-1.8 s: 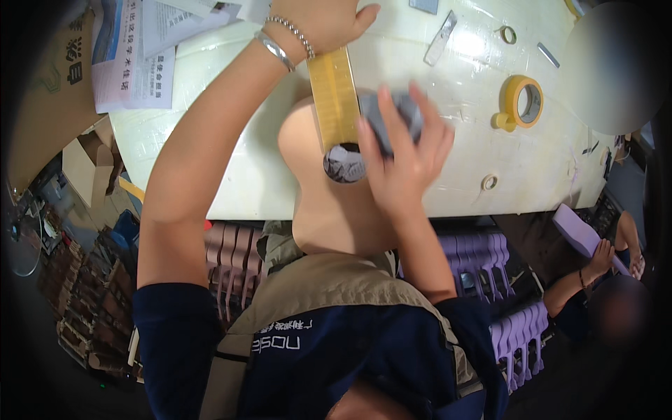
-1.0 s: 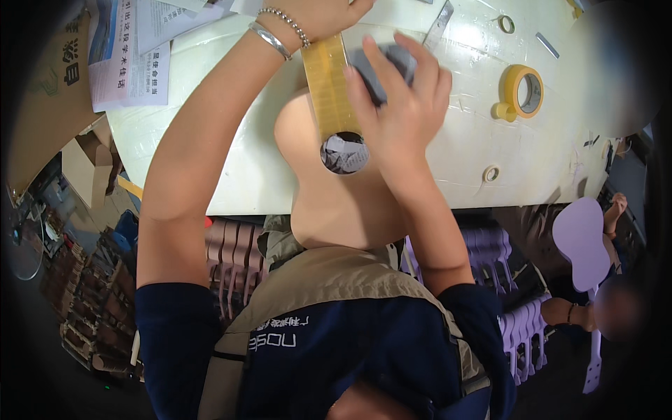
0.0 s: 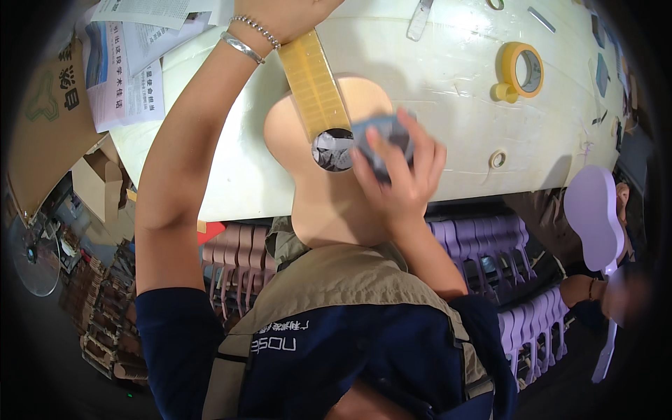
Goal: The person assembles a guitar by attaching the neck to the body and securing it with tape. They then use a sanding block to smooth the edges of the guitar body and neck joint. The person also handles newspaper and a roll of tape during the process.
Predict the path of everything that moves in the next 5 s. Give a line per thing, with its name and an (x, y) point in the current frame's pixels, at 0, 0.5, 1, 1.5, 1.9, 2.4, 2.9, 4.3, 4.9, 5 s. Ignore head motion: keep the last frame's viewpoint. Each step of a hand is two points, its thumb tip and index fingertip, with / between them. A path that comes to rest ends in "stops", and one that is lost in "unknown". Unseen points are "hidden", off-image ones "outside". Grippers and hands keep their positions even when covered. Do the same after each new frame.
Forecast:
small peach wooden guitar: (336, 163) (337, 162) (339, 159) (342, 158) (345, 156) (366, 175) (380, 177) (244, 108) (245, 113) (245, 114)
gray and blue sanding block: (385, 144) (387, 143) (386, 127) (369, 83) (421, 216) (448, 260) (448, 274) (447, 105) stops
thin metal scraper blade: (420, 19) (420, 19) (420, 19) (420, 19) (420, 19) (420, 19) (420, 19) outside (285, 130) (282, 129)
left hand: outside outside outside outside outside outside outside/(403, 6) (359, 175)/(341, 150) (328, 134)/(235, 114) (327, 133)/(235, 114)
right hand: (363, 152)/(373, 134) (363, 147)/(372, 132) (366, 129)/(378, 114) (354, 83)/(360, 66) (414, 193)/(429, 177) (453, 211)/(472, 203) (454, 215)/(474, 208) outside (332, 107)/(314, 105) (327, 104)/(311, 103)

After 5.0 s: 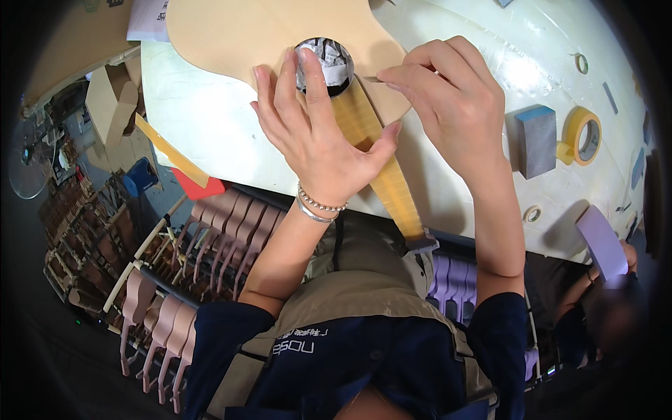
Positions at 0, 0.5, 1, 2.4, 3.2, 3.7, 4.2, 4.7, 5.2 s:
thin metal scraper blade: (376, 80) (377, 91) (379, 77) (381, 77) (392, 118) (398, 130) (399, 135) (460, 66) (460, 66)
folded light blue sandpaper: (505, 2) hidden hidden hidden hidden hidden hidden outside (452, 137)
right hand: (411, 87)/(397, 77) (413, 95)/(399, 81) (408, 84)/(400, 74) (413, 88)/(401, 76) (422, 120)/(413, 107) (429, 135)/(417, 123) (430, 142)/(423, 129) (520, 1)/(536, 13) (438, 119)/(459, 86)

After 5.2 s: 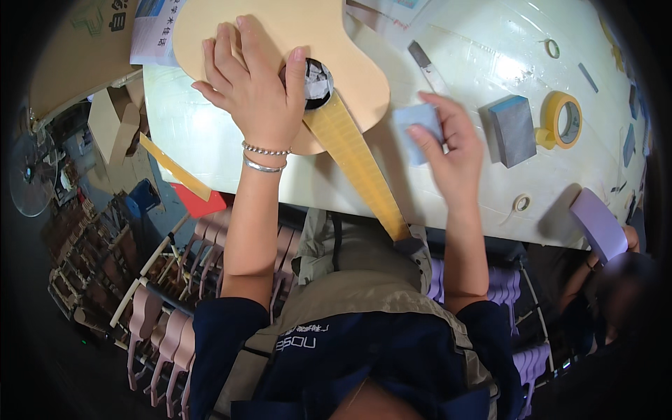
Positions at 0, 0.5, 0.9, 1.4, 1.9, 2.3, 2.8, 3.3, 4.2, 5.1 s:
folded light blue sandpaper: (418, 132) (371, 118) (359, 101) (361, 121) (361, 113) (363, 120) (357, 102) (355, 96) (366, 118) (425, 125)
left hand: (306, 54)/(246, 22) (313, 52)/(254, 15) (314, 50)/(257, 13) (305, 52)/(250, 17) stops
right hand: (410, 120)/(426, 88) (362, 114)/(374, 100) (355, 100)/(367, 87) (362, 116)/(372, 106) (366, 113)/(379, 103) (363, 110)/(378, 100) (360, 103)/(375, 93) (356, 92)/(372, 77) (367, 112)/(380, 103) (418, 106)/(437, 99)

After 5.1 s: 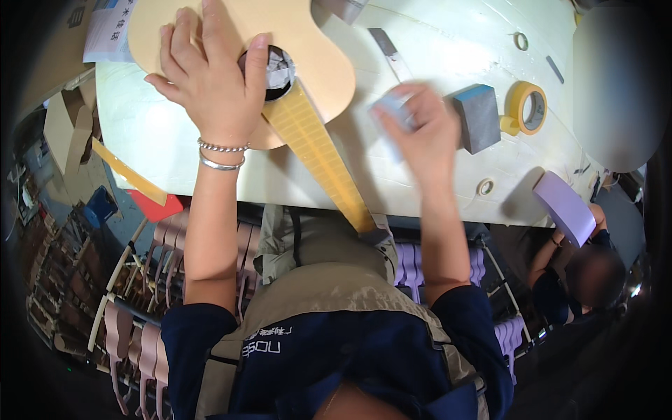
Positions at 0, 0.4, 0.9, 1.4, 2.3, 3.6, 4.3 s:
gray and blue sanding block: (478, 119) (472, 112) (348, 106) (333, 72) (327, 59) (359, 120) (330, 49)
folded light blue sandpaper: (393, 115) (476, 6) stops
left hand: (271, 39)/(218, 0) (272, 40)/outside (272, 42)/outside (268, 41)/outside (274, 37)/outside (271, 37)/outside (277, 34)/outside
right hand: (383, 95)/(402, 88) (453, 121)/(494, 90) (318, 115)/(334, 67) (313, 98)/(325, 49) (313, 84)/(322, 38) (337, 132)/(347, 92) (310, 80)/(318, 32)

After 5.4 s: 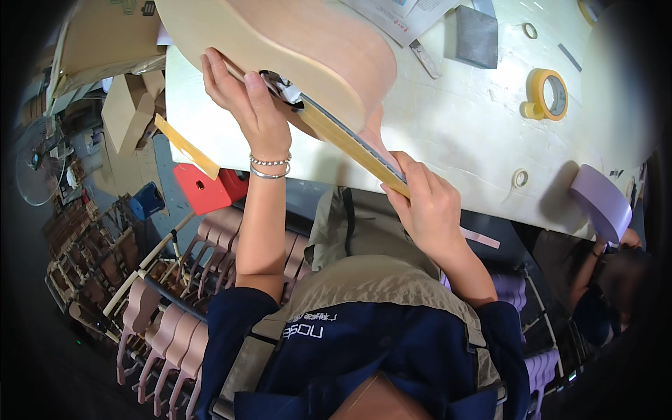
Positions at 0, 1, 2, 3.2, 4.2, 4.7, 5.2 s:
small peach wooden guitar: (299, 76) (248, 147) (159, 104) (535, 142) (619, 175) (624, 195) (625, 199)
left hand: (253, 74)/(212, 50) (162, 382)/(57, 282) unknown
right hand: (391, 187)/(398, 155) (417, 292)/(429, 248) (315, 315)/(294, 246) (422, 285)/(468, 275) (523, 264)/(538, 242) (547, 274)/(555, 234) (552, 276)/(560, 235)

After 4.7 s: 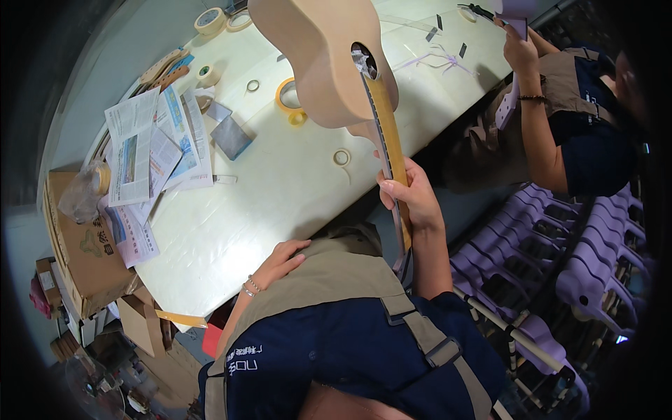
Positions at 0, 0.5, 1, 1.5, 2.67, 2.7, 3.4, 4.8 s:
small peach wooden guitar: (346, 61) (351, 60) (281, 89) (191, 184) (291, 181) (291, 181) (274, 200) (274, 200)
small white tape roll: (341, 157) (341, 157) (341, 157) (341, 157) (307, 246) (305, 246) (285, 255) (413, 144)
left hand: (302, 258)/(308, 242) (304, 259)/(309, 241) (304, 240)/(311, 221) (208, 194)/(194, 175) (246, 229)/(262, 222) (248, 230)/(266, 225) (254, 263)/(263, 263) (209, 266)/(213, 265)
right hand: (383, 185)/(374, 155) (390, 179)/(378, 150) (358, 197)/(365, 161) (287, 252)/(286, 250) (302, 258)/(294, 245) (298, 257)/(290, 243) (270, 263)/(265, 247) (395, 150)/(411, 125)

